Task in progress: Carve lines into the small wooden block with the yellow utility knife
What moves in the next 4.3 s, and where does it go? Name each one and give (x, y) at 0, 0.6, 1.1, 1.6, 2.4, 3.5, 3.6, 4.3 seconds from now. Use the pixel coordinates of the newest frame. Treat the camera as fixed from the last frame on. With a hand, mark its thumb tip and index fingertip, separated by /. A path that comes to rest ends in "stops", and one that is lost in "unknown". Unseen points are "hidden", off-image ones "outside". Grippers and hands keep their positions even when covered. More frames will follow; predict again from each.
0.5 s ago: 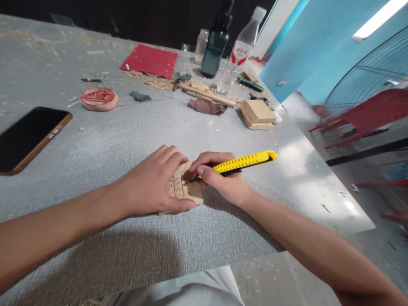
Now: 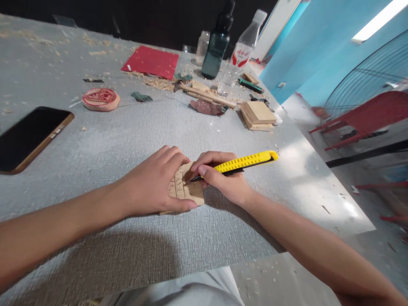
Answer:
small carved wooden block: (186, 187) (186, 187) (187, 186) (186, 187) (187, 186) (186, 187) (186, 187) (167, 151)
yellow utility knife: (235, 166) (238, 162) (238, 163) (241, 162) (249, 161) (246, 162) (252, 159) (259, 154)
left hand: (194, 201)/(190, 173) (194, 203)/(190, 172) (194, 203)/(191, 172) (193, 203)/(189, 173) (194, 204)/(188, 173) (194, 204)/(191, 171) (194, 205)/(191, 169) (176, 164)/(175, 153)
right hand: (195, 168)/(193, 173) (201, 163)/(199, 169) (200, 165)/(197, 168) (202, 166)/(200, 170) (210, 162)/(207, 165) (206, 154)/(203, 158) (211, 150)/(207, 154) (219, 144)/(215, 148)

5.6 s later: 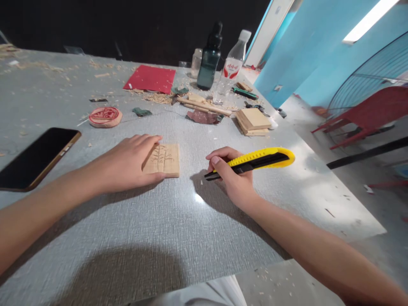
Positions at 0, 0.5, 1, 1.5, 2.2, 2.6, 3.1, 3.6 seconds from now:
small carved wooden block: (163, 160) (165, 159) (153, 147) (151, 146) (128, 121) (152, 159) (132, 119) (115, 94)
yellow utility knife: (249, 163) (248, 162) (249, 163) (248, 163) (249, 163) (246, 162) (232, 153) (261, 146)
left hand: (168, 174)/(163, 141) (164, 172)/(169, 137) (153, 149)/(160, 145) (146, 148)/(143, 145) (133, 129)/(128, 117) (147, 154)/(149, 145) (131, 126)/(130, 109) (104, 104)/(98, 76)
right hand: (210, 157)/(208, 161) (210, 157)/(207, 161) (211, 157)/(208, 161) (210, 157)/(208, 161) (209, 158)/(208, 161) (209, 156)/(207, 160) (211, 151)/(211, 154) (239, 147)/(248, 135)

